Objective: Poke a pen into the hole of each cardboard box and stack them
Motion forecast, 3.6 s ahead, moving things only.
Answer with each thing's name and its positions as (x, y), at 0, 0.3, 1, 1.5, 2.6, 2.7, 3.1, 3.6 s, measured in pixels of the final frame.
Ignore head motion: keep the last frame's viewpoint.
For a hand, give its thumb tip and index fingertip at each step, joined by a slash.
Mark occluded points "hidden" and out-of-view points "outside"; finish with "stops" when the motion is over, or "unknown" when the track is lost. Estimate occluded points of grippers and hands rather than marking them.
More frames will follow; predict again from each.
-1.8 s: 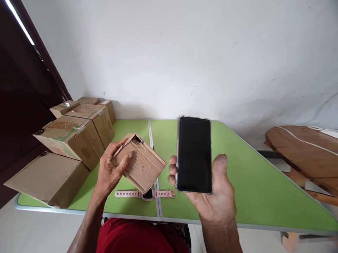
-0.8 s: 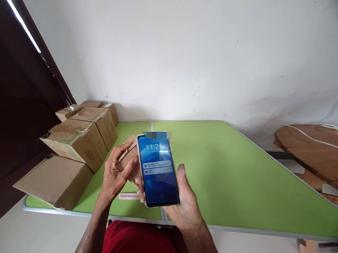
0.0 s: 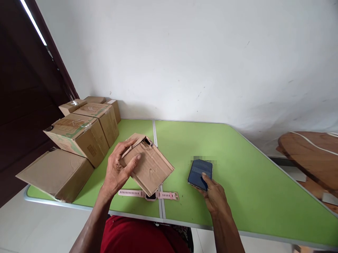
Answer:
small cardboard box with a corner hole: (146, 164) (146, 164) (144, 165) (145, 160) (134, 166) (133, 166) (119, 149) (116, 151)
left hand: (140, 154)/(137, 143) (139, 154)/(136, 143) (137, 154)/(134, 143) (133, 152)/(132, 138) (120, 175)/(103, 142) (120, 173)/(104, 142) (113, 160)/(93, 141) (113, 175)/(96, 160)
right hand: (199, 172)/(200, 173) (200, 174)/(199, 177) (174, 155)/(162, 155) (174, 145)/(151, 147) (136, 171)/(139, 153) (136, 169)/(139, 152) (123, 158)/(127, 139) (122, 160)/(129, 155)

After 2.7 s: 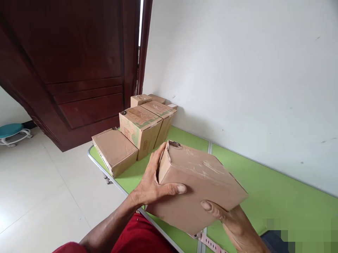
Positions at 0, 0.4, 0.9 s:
small cardboard box with a corner hole: (194, 187) (177, 157) (167, 156)
left hand: (187, 188)/(167, 143) (169, 165)/(154, 137) (153, 176)/(148, 154)
right hand: (199, 193)/(196, 171) (180, 169)/(184, 149) (172, 168)/(176, 165)

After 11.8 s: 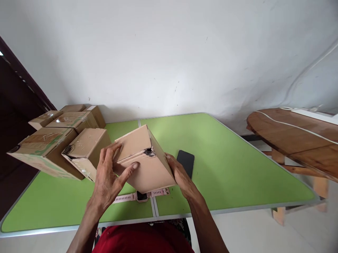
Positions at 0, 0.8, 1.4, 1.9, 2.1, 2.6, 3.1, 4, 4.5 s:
larger plain cardboard box with a corner hole: (144, 162) (138, 210) (143, 195) (143, 195) (143, 196) (143, 197) (145, 203) (144, 228) (145, 233)
left hand: (135, 161)/(123, 144) (120, 184)/(111, 170) (128, 178)/(124, 152) (139, 181)/(130, 149) (140, 181)/(130, 150) (144, 185)/(132, 152) (145, 182)/(133, 154) (141, 192)/(139, 169) (141, 200)/(146, 176)
right hand: (168, 154)/(160, 154) (147, 205)/(147, 172) (144, 203)/(152, 159) (148, 191)/(153, 155) (148, 182)/(150, 154) (145, 177)/(148, 156) (146, 175)/(146, 158) (142, 197)/(147, 170) (144, 204)/(149, 176)

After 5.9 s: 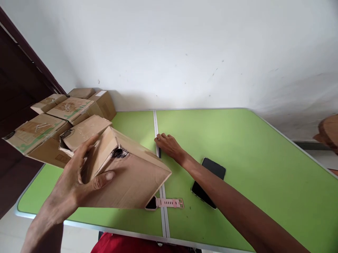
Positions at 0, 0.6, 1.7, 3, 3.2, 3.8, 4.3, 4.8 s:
larger plain cardboard box with a corner hole: (124, 171) (112, 175) (151, 241) (151, 228) (153, 226) (137, 200) (128, 186) (124, 190)
black and grey pen: (159, 150) (160, 161) hidden hidden hidden (174, 166) (171, 190) (171, 190)
left hand: (113, 166)/(99, 136) (102, 172)/(89, 144) (140, 235)/(123, 159) (140, 226)/(122, 158) (139, 221)/(123, 158) unknown
right hand: (157, 147)/(156, 143) (169, 150)/(157, 150) unknown

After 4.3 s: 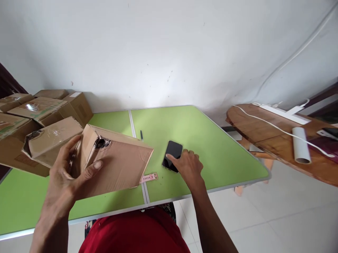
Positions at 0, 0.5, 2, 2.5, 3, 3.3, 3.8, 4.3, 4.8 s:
smartphone: (173, 155) (170, 151) (138, 168) (179, 155) (162, 156) (161, 158) (162, 161) stops
larger plain cardboard box with a corner hole: (114, 162) (111, 164) (111, 162) (107, 156) (110, 157) (112, 158) (121, 153) (159, 129) (192, 120)
left hand: (100, 158)/(83, 135) (100, 159)/(82, 140) (112, 157)/(100, 136) (87, 152)/(71, 137) unknown
right hand: (168, 153)/(180, 154) (162, 158)/(176, 152) (160, 152)/(126, 171) (189, 150)/(170, 151) (162, 154)/(161, 157) (165, 157)/(165, 160) (162, 150)/(163, 134) (175, 142)/(174, 116) (191, 131)/(209, 119)

